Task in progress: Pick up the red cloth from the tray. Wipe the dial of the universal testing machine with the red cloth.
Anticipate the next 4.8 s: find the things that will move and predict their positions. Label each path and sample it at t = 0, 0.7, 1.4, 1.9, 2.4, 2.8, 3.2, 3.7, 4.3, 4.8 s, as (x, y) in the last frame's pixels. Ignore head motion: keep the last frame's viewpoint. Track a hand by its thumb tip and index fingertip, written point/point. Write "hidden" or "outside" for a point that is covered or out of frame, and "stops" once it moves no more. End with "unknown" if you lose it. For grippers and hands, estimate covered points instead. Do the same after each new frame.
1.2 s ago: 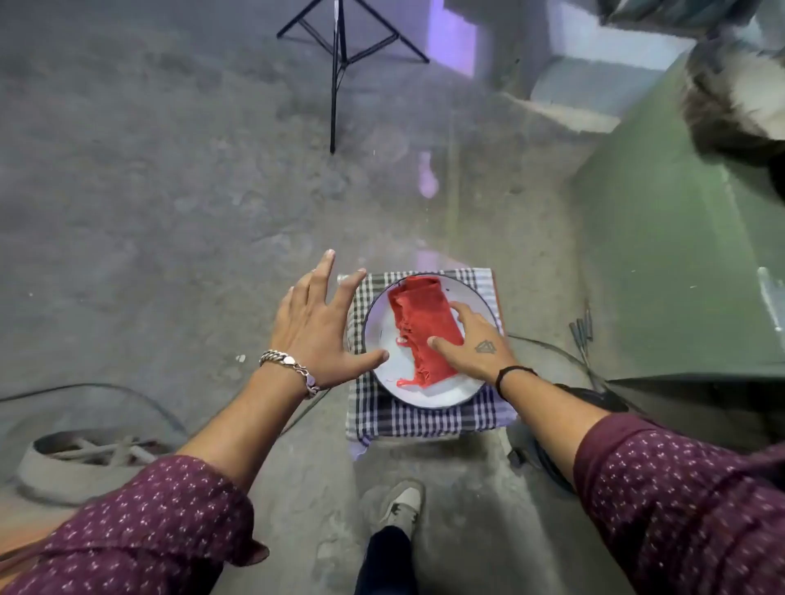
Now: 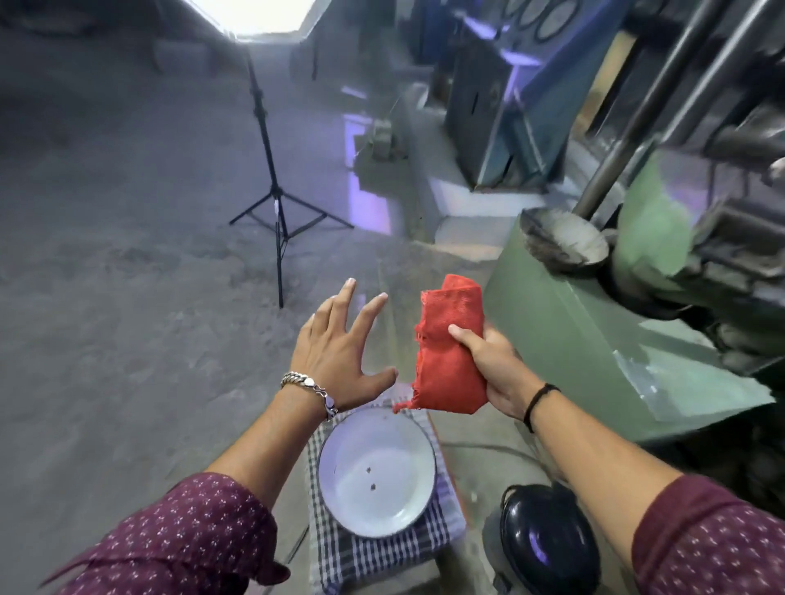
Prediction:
red cloth: (449, 347) outside hidden hidden hidden hidden hidden hidden hidden hidden
left hand: (398, 372)/(383, 292) outside unknown
right hand: (449, 335)/(446, 320) outside unknown

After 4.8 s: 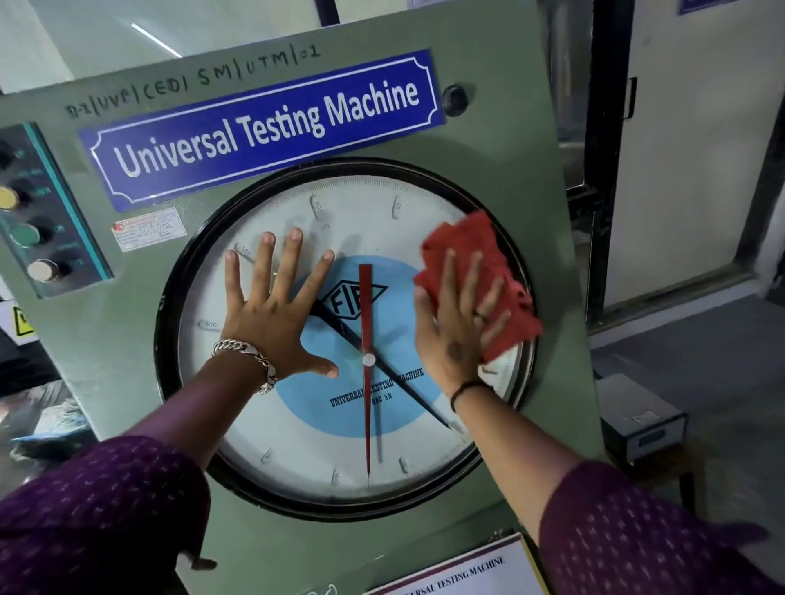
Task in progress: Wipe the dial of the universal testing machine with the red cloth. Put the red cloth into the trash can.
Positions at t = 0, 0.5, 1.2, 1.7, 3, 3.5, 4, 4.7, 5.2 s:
red cloth: (478, 286) (421, 228) (452, 287) (458, 262) (146, 454) outside outside outside outside
left hand: (337, 378)/(322, 253) (348, 373)/(288, 271) (347, 372)/(269, 279) (347, 372)/(271, 280) outside unknown
right hand: (415, 288)/(447, 251) (364, 287)/(370, 232) (426, 338)/(421, 283) (398, 286)/(425, 237) (243, 468)/(145, 450) outside unknown

